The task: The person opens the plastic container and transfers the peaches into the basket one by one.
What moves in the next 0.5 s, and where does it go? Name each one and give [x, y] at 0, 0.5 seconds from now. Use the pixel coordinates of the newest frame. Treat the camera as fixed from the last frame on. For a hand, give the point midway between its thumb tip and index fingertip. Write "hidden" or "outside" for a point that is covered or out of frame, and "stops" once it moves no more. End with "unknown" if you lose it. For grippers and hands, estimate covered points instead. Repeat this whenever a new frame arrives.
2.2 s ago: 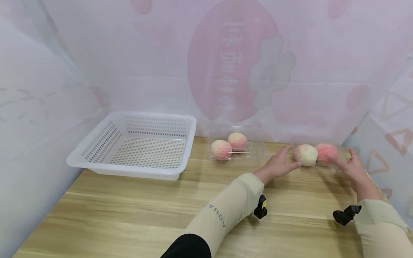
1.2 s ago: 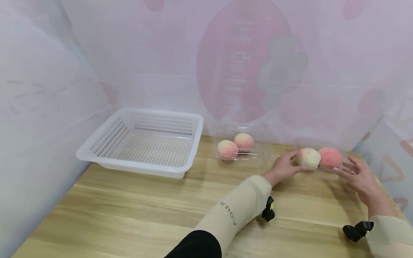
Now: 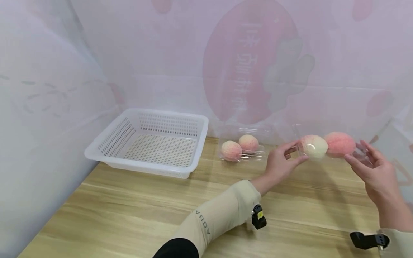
clear plastic clamshell container: [328, 143] [307, 136]
pale yellow peach: [313, 147] [290, 139]
deep pink peach: [339, 144] [317, 138]
left hand: [298, 148] [275, 142]
right hand: [348, 148] [326, 142]

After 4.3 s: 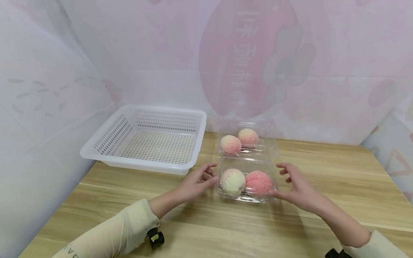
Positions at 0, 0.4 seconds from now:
right hand: [265, 178] [244, 168]

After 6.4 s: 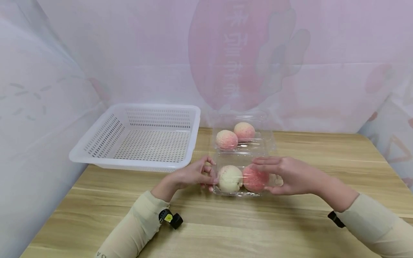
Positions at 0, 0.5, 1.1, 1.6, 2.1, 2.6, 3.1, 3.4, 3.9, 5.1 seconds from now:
left hand: [211, 174] [211, 174] [212, 175] [212, 176] [212, 180] [212, 180] [212, 180] [212, 180] [212, 180] [233, 177]
right hand: [253, 177] [256, 169] [262, 146] [260, 131] [260, 128] [275, 131] [276, 153] [265, 161] [258, 167] [259, 166]

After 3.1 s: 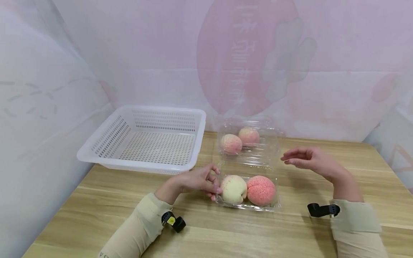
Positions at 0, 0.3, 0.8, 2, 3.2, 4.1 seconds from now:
left hand: [216, 183] [215, 183] [215, 183] [236, 181] [236, 189] [233, 186]
right hand: [280, 158] [269, 166] [262, 171] stops

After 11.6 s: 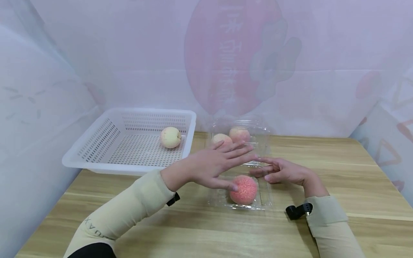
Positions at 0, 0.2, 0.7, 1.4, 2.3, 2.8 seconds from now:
deep pink peach: [244, 190] [244, 190] [244, 190] [244, 191] [242, 193] [234, 184]
left hand: [242, 171] [244, 177] [246, 186] [244, 191] [240, 194] [233, 186]

